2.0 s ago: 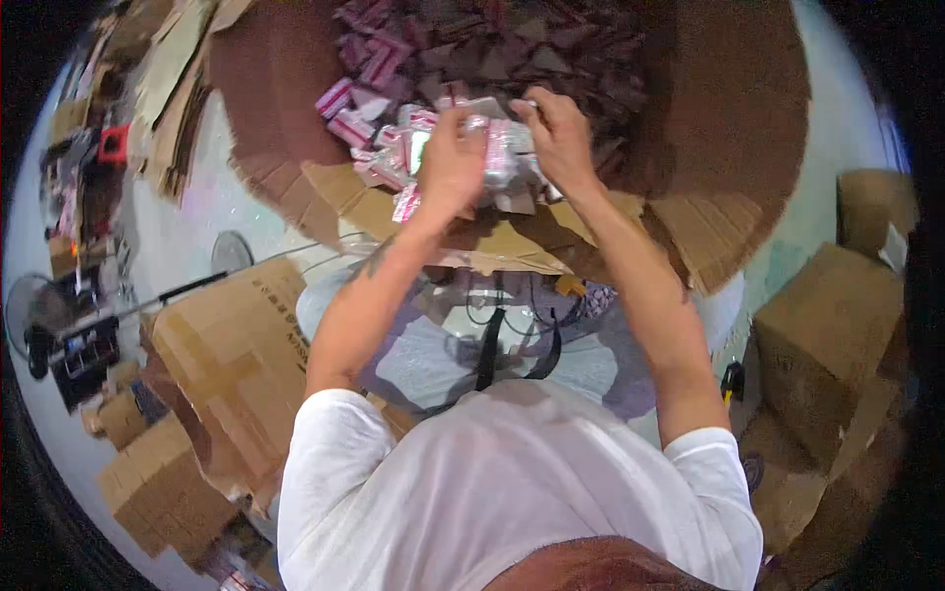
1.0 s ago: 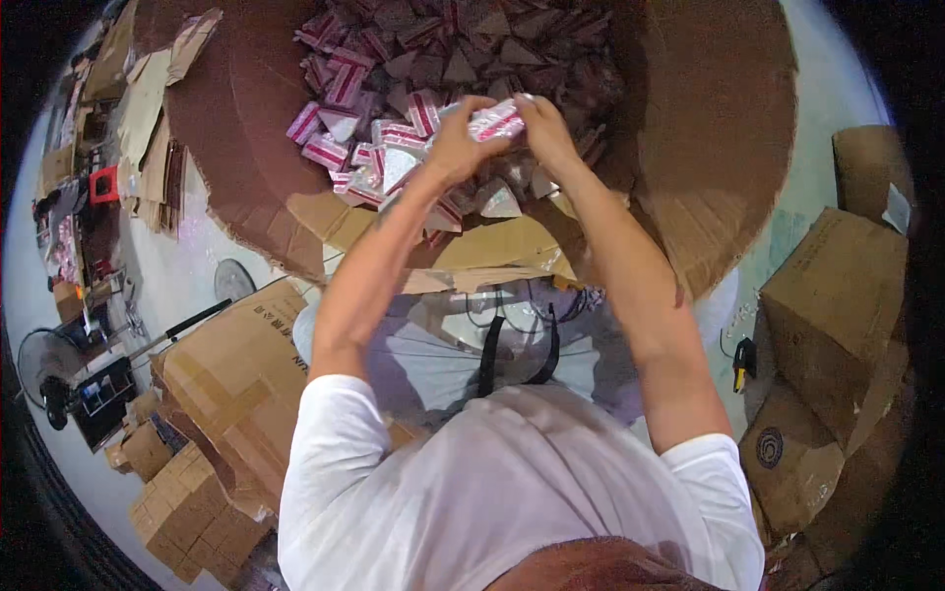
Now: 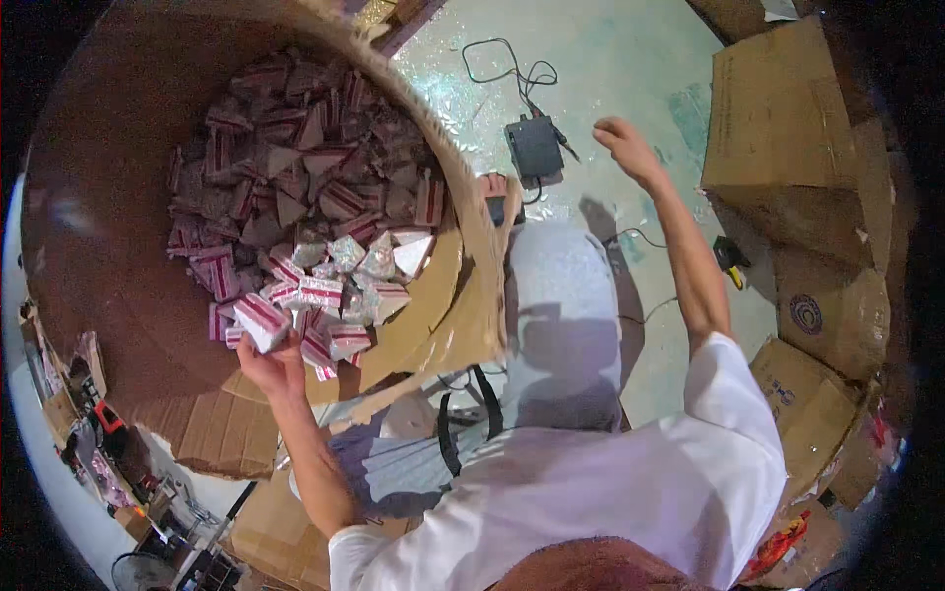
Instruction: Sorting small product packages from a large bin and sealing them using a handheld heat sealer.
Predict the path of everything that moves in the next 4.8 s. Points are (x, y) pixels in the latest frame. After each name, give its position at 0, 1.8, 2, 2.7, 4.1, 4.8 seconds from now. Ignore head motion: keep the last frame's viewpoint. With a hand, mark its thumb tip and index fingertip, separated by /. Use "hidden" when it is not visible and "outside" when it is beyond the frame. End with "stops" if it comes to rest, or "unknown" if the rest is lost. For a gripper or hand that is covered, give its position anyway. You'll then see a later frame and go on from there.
black corded soldering iron (heat sealer): hidden (223, 405) (291, 358) (316, 383) (314, 394) (316, 391)
pink-striped cake-slice package: (261, 321) (258, 368) (260, 373) (264, 388) stops
left hand: (243, 333)/(254, 309) (234, 384)/(237, 358) (238, 382)/(239, 353) (251, 401)/(233, 366) (260, 401)/(234, 372) (264, 402)/(234, 376)
right hand: (593, 133)/(593, 127) (221, 418)/(189, 384) (301, 373)/(287, 335) (323, 399)/(311, 365) (320, 414)/(314, 383) (320, 410)/(312, 381)

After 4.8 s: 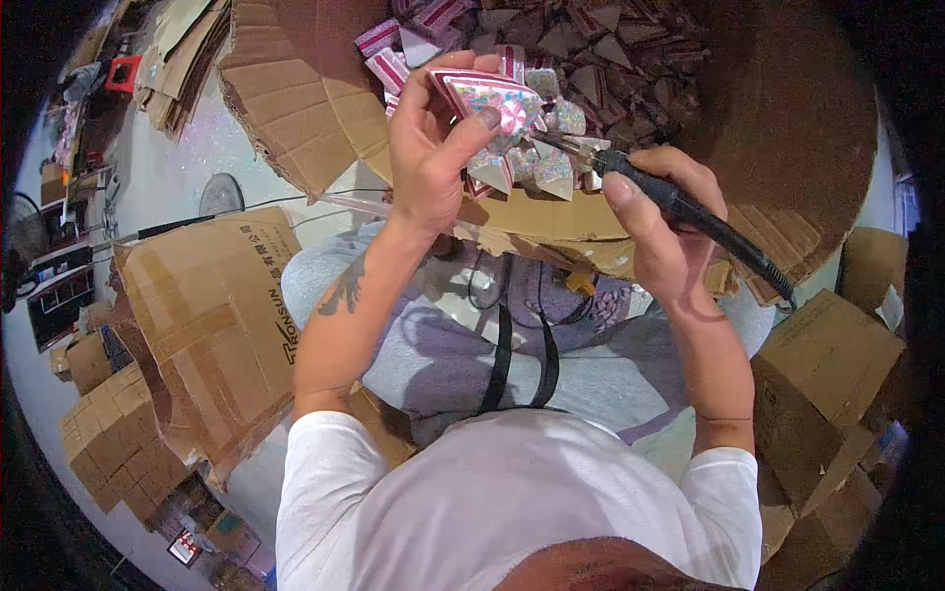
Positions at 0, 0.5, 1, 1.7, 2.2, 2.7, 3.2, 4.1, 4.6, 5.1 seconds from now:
black corded soldering iron (heat sealer): (629, 173) (624, 175) (649, 181) (711, 85) (705, 82) (666, 102) (668, 161) (638, 169) stops
left hand: (490, 113)/(469, 60) (494, 117)/(471, 62) (486, 108)/(479, 60) (109, 343)/(113, 220) (502, 147)/(505, 138) (486, 117)/(508, 81) (492, 95)/(501, 76) (495, 110)/(505, 70) stops
right hand: (604, 189)/(625, 162) (599, 194)/(623, 159) (624, 198)/(651, 168) (720, 101)/(720, 84) (710, 92)/(705, 68) (655, 114)/(650, 81) (659, 174)/(670, 141) (622, 187)/(637, 153) (621, 188)/(633, 155) (617, 180)/(627, 152)

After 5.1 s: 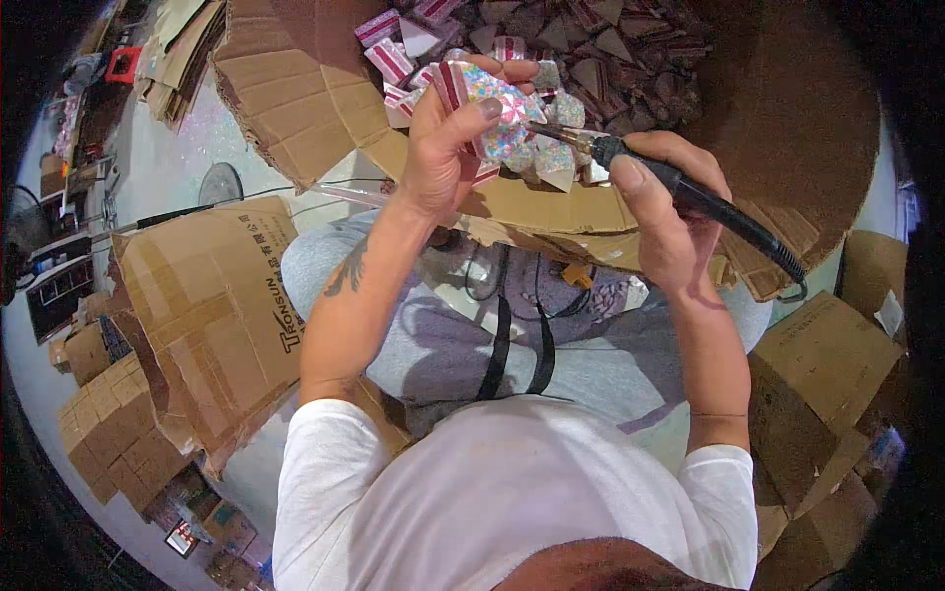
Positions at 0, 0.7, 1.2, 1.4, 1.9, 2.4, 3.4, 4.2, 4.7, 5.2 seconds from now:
black corded soldering iron (heat sealer): (628, 158) (638, 164) (713, 112) (717, 97) (681, 77) (651, 106) (629, 171) (627, 171) stops
pink-striped cake-slice package: (486, 109) (491, 109) (130, 254) (113, 360) hidden hidden hidden hidden hidden hidden
pink-striped cake-slice package: hidden hidden hidden hidden hidden (559, 118) (503, 97) stops
left hand: (493, 105)/(502, 64) (480, 100)/(497, 63) (124, 288)/(114, 215) (99, 386)/(97, 361) (463, 138)/(472, 126) (543, 144)/(545, 66) (497, 97)/(471, 62) (502, 105)/(481, 62) stops
right hand: (612, 172)/(623, 144) (623, 182)/(639, 148) (729, 115)/(721, 98) (742, 110)/(729, 89) (708, 87)/(699, 67) (631, 91)/(630, 70) (610, 187)/(626, 151) (609, 186)/(622, 153) (609, 184)/(618, 151) (601, 181)/(611, 150)

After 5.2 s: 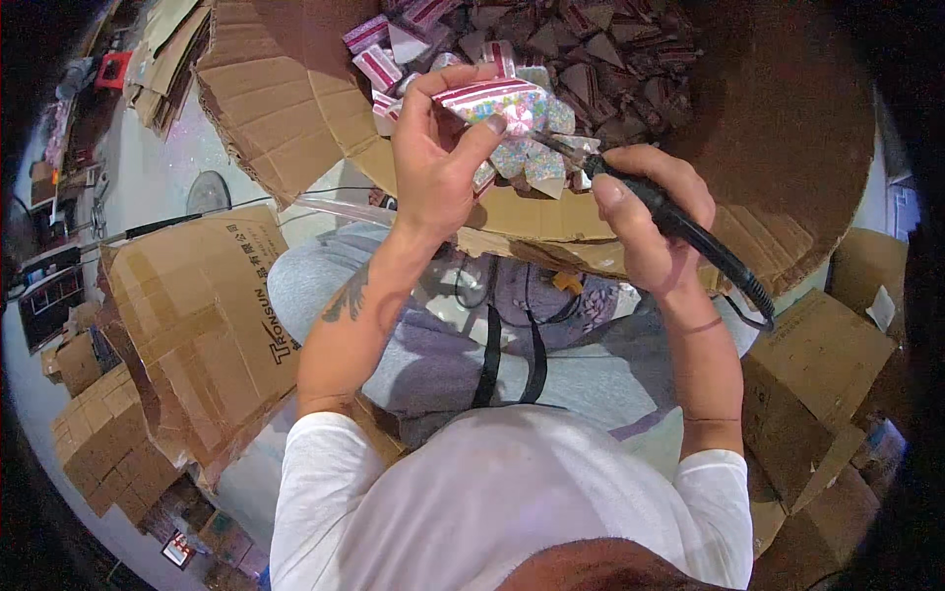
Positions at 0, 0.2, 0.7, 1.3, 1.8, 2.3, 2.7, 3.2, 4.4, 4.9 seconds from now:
black corded soldering iron (heat sealer): (617, 177) (655, 188) (625, 184) (722, 129) (701, 99) (684, 128) (625, 129) (616, 99) (601, 171) (600, 171)
pink-striped cake-slice package: (499, 106) (500, 107) (506, 111) (450, 140) hidden hidden hidden hidden hidden hidden
pink-striped cake-slice package: hidden hidden hidden hidden hidden (468, 88) (553, 133) (581, 222) (490, 99) (489, 100)
left hand: (500, 118)/(476, 73) (493, 114)/(472, 72) (487, 115)/(477, 74) (401, 151)/(390, 86) (282, 240)/(233, 204) (468, 112)/(460, 79) (559, 181)/(541, 87) (566, 191)/(589, 183) (482, 98)/(463, 77) (488, 105)/(464, 77)
right hand: (596, 193)/(606, 160) (635, 198)/(648, 165) (608, 204)/(621, 167) (744, 130)/(736, 109) (720, 108)/(711, 88) (665, 109)/(651, 95) (589, 125)/(595, 94) (600, 112)/(600, 81) (590, 188)/(602, 151) (586, 186)/(597, 153)

